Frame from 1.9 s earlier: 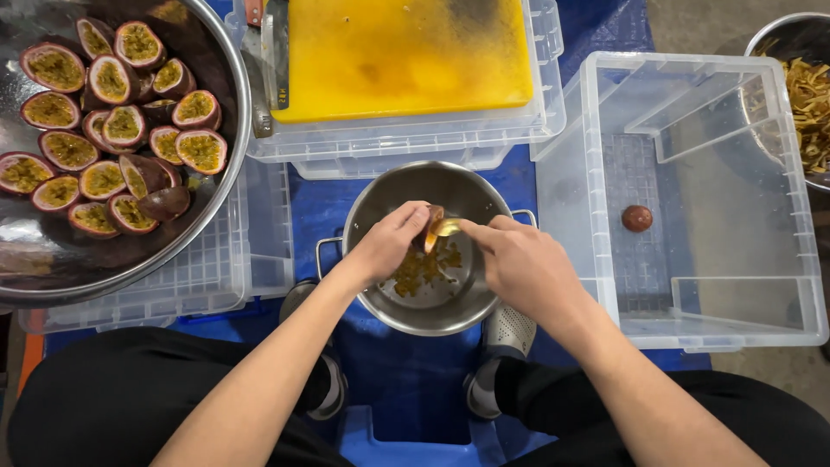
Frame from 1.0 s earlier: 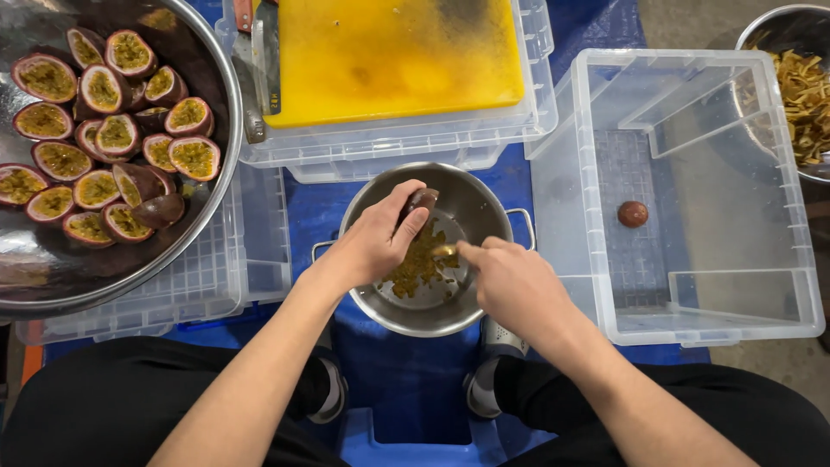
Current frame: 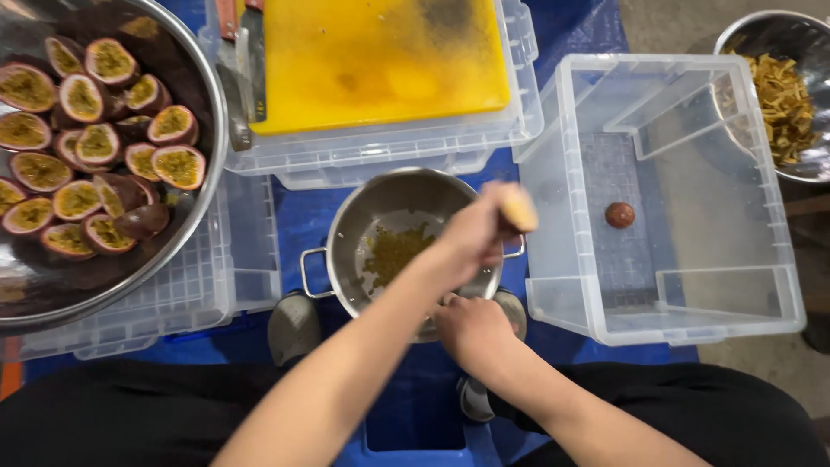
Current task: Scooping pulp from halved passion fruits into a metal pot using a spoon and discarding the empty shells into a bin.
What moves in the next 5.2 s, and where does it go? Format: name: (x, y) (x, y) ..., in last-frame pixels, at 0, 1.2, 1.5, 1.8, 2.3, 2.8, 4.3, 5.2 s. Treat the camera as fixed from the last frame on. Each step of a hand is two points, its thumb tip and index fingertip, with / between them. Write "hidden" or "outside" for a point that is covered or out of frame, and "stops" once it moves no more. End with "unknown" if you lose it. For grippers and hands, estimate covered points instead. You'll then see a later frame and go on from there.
gold metal spoon: (444, 301) (435, 303) (432, 302) (437, 288) (438, 231) (421, 246) (413, 239) (400, 243)
passion fruit half: (516, 210) (626, 257) stops
passion fruit half: (118, 193) (118, 193) (111, 191) (94, 178) (368, 232) (407, 256) (405, 235) (396, 239)
left hand: (502, 181)/(522, 213) (176, 216)/(55, 201) (148, 201)/(63, 167) (125, 190)/(73, 156) (391, 257)/(363, 212) (432, 285)/(406, 236) (410, 274)/(391, 213) (431, 275)/(406, 214)
right hand: (449, 317)/(443, 319) (466, 313)/(451, 298) (460, 315)/(448, 296) (467, 299)/(455, 291) (464, 257)/(455, 237) (463, 273)/(442, 245) (460, 273)/(431, 245) (443, 270)/(425, 257)

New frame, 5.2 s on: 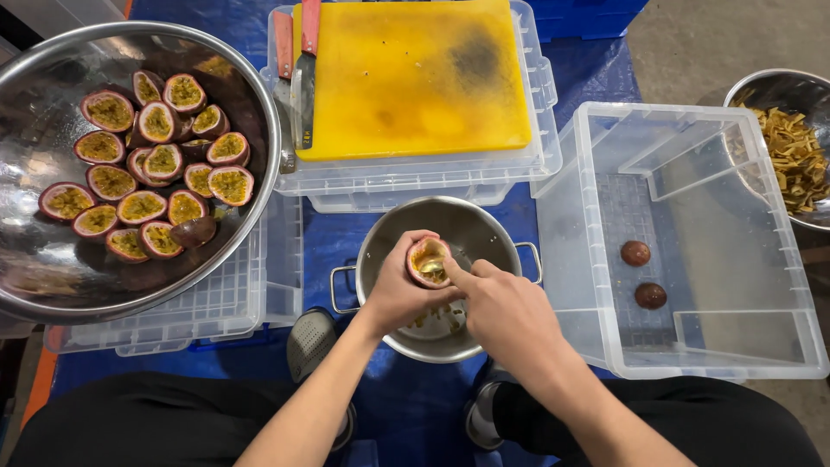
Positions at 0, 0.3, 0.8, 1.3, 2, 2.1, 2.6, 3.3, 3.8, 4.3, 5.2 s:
gold metal spoon: (436, 265) (441, 257) (436, 261) (443, 247) (437, 269) (442, 262) (437, 256) (440, 278) (442, 269) (462, 309) (450, 333)
passion fruit half: (429, 262) (434, 265) (433, 261) (430, 254) (425, 261) (426, 260) (430, 264) (429, 268) (429, 270) (414, 262) (578, 314)
left hand: (464, 296)/(441, 239) (458, 296)/(432, 244) (448, 290)/(444, 240) (453, 282)/(429, 233) (450, 291)/(439, 245) (447, 291)/(441, 244) (439, 293)/(445, 244) (416, 283)/(437, 262) (425, 289)/(437, 257) (408, 266)/(419, 247) (432, 156)/(424, 145)
right hand: (476, 292)/(458, 280) (484, 280)/(457, 261) (474, 282)/(456, 274) (483, 267)/(461, 251) (477, 286)/(452, 275) (489, 278)/(463, 266) (485, 281)/(458, 262) (477, 289)/(452, 276) (474, 294)/(447, 269) (492, 318)/(469, 306) (487, 344)/(457, 332)

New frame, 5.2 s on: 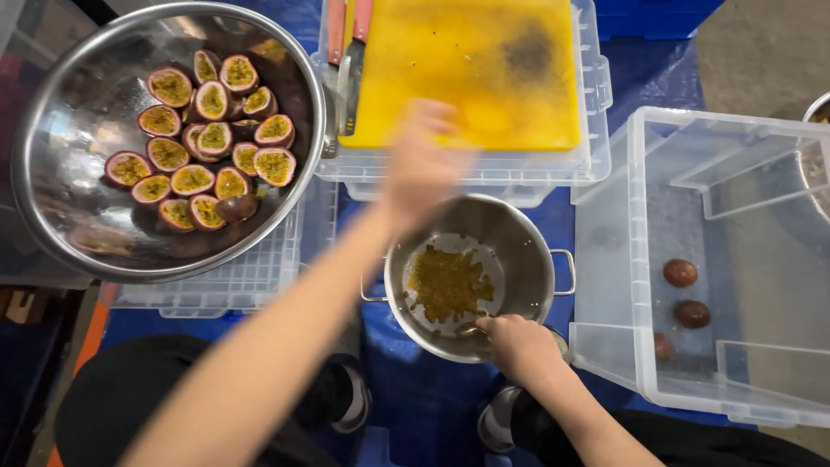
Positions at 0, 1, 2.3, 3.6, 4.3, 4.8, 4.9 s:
gold metal spoon: (471, 328) (485, 295) (503, 250) (494, 244) (479, 243) (492, 227) (495, 223)
passion fruit half: (237, 208) (219, 205) (479, 259) (474, 257) (477, 256) (473, 239) (476, 243)
left hand: (472, 146)/(465, 133) (243, 199)/(199, 196) (499, 272)/(469, 232) (493, 287)/(471, 237) (491, 298)/(482, 238) (485, 271)/(476, 216) (494, 279)/(476, 221)
right hand: (508, 343)/(479, 328) (504, 310)/(504, 312) (524, 274)/(520, 283) (524, 261)/(524, 272) (522, 258)/(511, 261) (536, 246)/(529, 251) (539, 241)/(527, 245)

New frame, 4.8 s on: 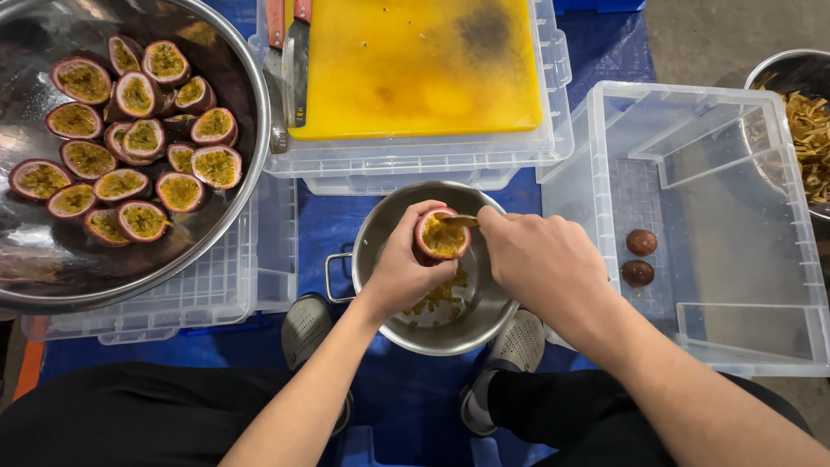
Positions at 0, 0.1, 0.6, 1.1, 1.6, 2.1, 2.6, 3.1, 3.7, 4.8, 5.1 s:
gold metal spoon: (460, 219) (464, 215) (435, 236) (454, 218) (430, 232) (453, 205) (447, 222) (442, 219) (432, 240) (443, 237) (442, 252)
passion fruit half: (442, 235) (446, 238) (434, 240) (444, 234) (423, 229) (438, 232) (437, 229) (433, 227) (426, 232) (435, 244) (426, 248)
left hand: (457, 266)/(443, 209) (467, 274)/(444, 213) (462, 273)/(449, 223) (456, 272)/(448, 213) (449, 264)/(448, 217) (459, 269)/(447, 212) (438, 265)/(457, 211) (434, 267)/(453, 216) (459, 275)/(457, 219) (454, 287)/(452, 225) (433, 281)/(432, 235)
right hand: (508, 236)/(501, 241) (510, 230)/(499, 235) (483, 244)/(469, 243) (496, 232)/(487, 234) (475, 242)/(468, 239) (497, 215)/(485, 217) (495, 229)/(486, 235) (493, 230)/(482, 233) (482, 247)/(465, 237) (477, 237)/(463, 230) (471, 258)/(463, 247)

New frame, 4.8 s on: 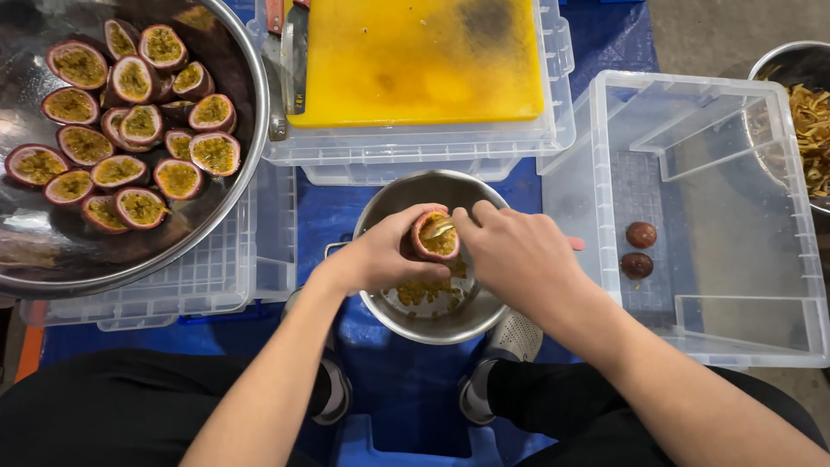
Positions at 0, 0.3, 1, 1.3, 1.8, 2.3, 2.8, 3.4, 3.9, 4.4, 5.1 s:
gold metal spoon: (444, 228) (442, 245) (457, 242) (469, 221) (465, 234) (462, 241) (453, 233) (506, 195) (502, 177) (491, 210) (473, 200)
passion fruit half: (436, 236) (426, 241) (441, 234) (450, 229) (441, 230) (446, 241) (432, 239) (423, 228) (662, 248) (668, 260) (668, 260)
left hand: (455, 279)/(452, 217) (433, 273)/(433, 227) (449, 261)/(447, 213) (461, 252)/(459, 203) (446, 255)/(451, 200) (436, 262)/(459, 220) (443, 273)/(441, 222) (445, 255)/(419, 210) (554, 289)/(539, 263) (214, 174)/(169, 144) (227, 177)/(187, 136)
right hand: (478, 229)/(464, 222) (472, 251)/(464, 239) (489, 259)/(476, 257) (505, 241)/(489, 236) (478, 238)/(468, 235) (475, 247)/(468, 255) (483, 237)/(480, 249) (521, 212)/(513, 215) (530, 194)/(518, 193) (532, 225)/(520, 217) (506, 214)/(497, 207)

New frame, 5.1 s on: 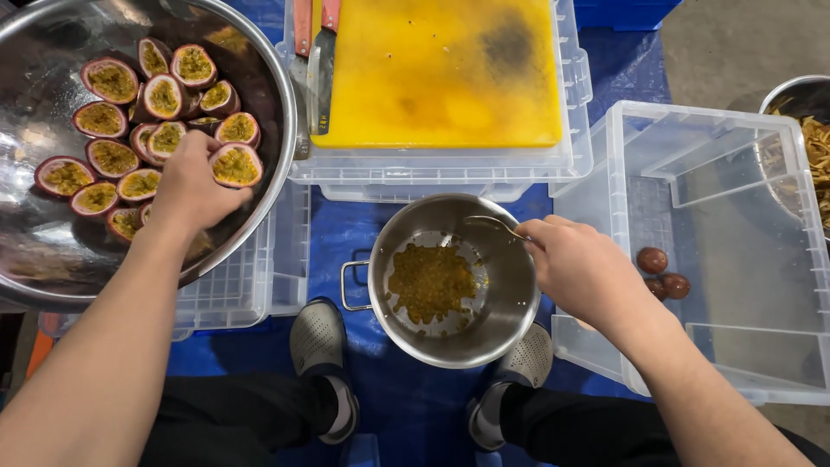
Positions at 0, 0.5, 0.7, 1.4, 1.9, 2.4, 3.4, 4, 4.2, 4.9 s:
gold metal spoon: (495, 224) (486, 196) (485, 228) (494, 260) (504, 247) (503, 249) (489, 250) (491, 237) (480, 238) (480, 233)
passion fruit half: (235, 165) (407, 202) (458, 245) (475, 259) (481, 241) (469, 244) (476, 251) (477, 246) (469, 242) (466, 245)
left hand: (251, 192)/(215, 151) (438, 242)/(392, 184) (474, 271)/(435, 223) (498, 277)/(468, 233) (493, 278)/(467, 201) (500, 267)/(450, 213) (482, 288)/(488, 227) (479, 284)/(494, 222) (469, 277)/(489, 216) (490, 283)/(475, 223)
right hand: (529, 241)/(519, 233) (523, 243)/(501, 227) (519, 261)/(502, 245) (528, 286)/(504, 279) (531, 266)/(510, 262) (519, 274)/(505, 293) (533, 279)/(515, 283) (538, 279)/(513, 270) (534, 276)/(506, 265) (532, 261)/(501, 233)

